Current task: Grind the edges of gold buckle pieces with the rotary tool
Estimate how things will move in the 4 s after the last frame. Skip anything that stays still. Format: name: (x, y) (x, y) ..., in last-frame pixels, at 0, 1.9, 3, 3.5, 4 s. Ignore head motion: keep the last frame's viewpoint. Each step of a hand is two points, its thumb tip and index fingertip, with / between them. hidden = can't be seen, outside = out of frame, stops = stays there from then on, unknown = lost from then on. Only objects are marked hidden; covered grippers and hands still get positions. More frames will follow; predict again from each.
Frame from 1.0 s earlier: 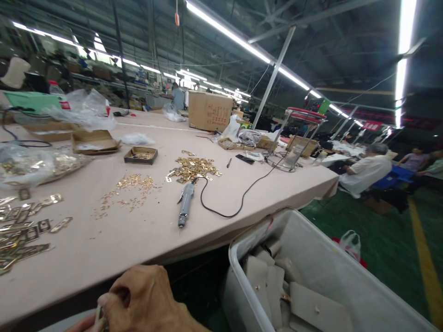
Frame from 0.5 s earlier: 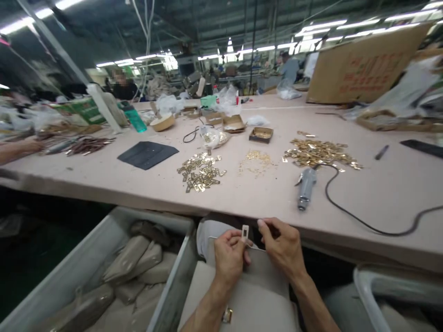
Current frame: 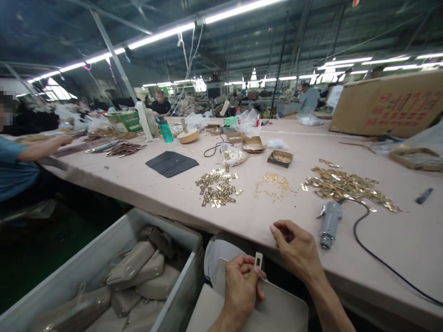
beige handbag with flap tab: (260, 309) (232, 290) outside outside outside
left hand: (261, 264)/(257, 265) (257, 258)/(252, 262) (258, 262)/(264, 261) stops
right hand: (273, 229)/(274, 228) (245, 190)/(240, 189) (263, 250)/(266, 247) (257, 256)/(258, 254) (259, 256)/(259, 255)

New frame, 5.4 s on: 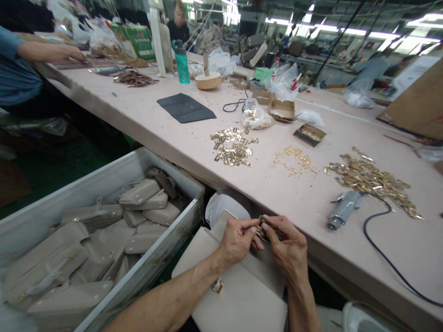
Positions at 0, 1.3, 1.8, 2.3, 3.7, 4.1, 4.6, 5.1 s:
grey corded rotary tool: (344, 209) (344, 205) (349, 186) (320, 174) (313, 172) stops
beige handbag with flap tab: (234, 282) (245, 254) (239, 265) (247, 248) (252, 243) stops
left hand: (260, 228)/(268, 222) (264, 223)/(263, 228) (262, 222)/(261, 226) (261, 219)/(260, 224) stops
right hand: (266, 226)/(263, 219) (336, 200)/(352, 205) (343, 172)/(344, 170) (313, 159)/(318, 165) (308, 158)/(312, 164) stops

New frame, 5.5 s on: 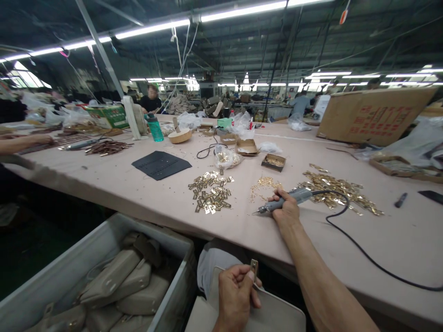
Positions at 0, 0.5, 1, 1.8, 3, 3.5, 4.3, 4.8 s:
grey corded rotary tool: (286, 200) (308, 237) (299, 244) (276, 242) hidden hidden (287, 210) (308, 228)
beige handbag with flap tab: (251, 314) outside outside outside outside outside outside outside
gold buckle plate: (254, 267) (254, 273) (254, 271) (253, 277) (254, 273) (255, 272) (255, 271) (254, 267)
right hand: (277, 189)/(282, 193) (283, 223)/(293, 227) (270, 233)/(279, 238) (247, 247)/(259, 252) unknown

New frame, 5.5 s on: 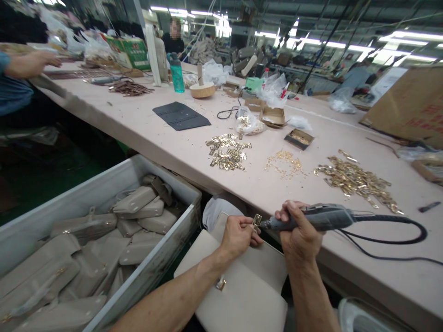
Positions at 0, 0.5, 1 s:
grey corded rotary tool: (311, 219) (304, 219) (294, 214)
right hand: (289, 204)/(295, 210) (276, 207)/(281, 213) (263, 209)/(269, 214)

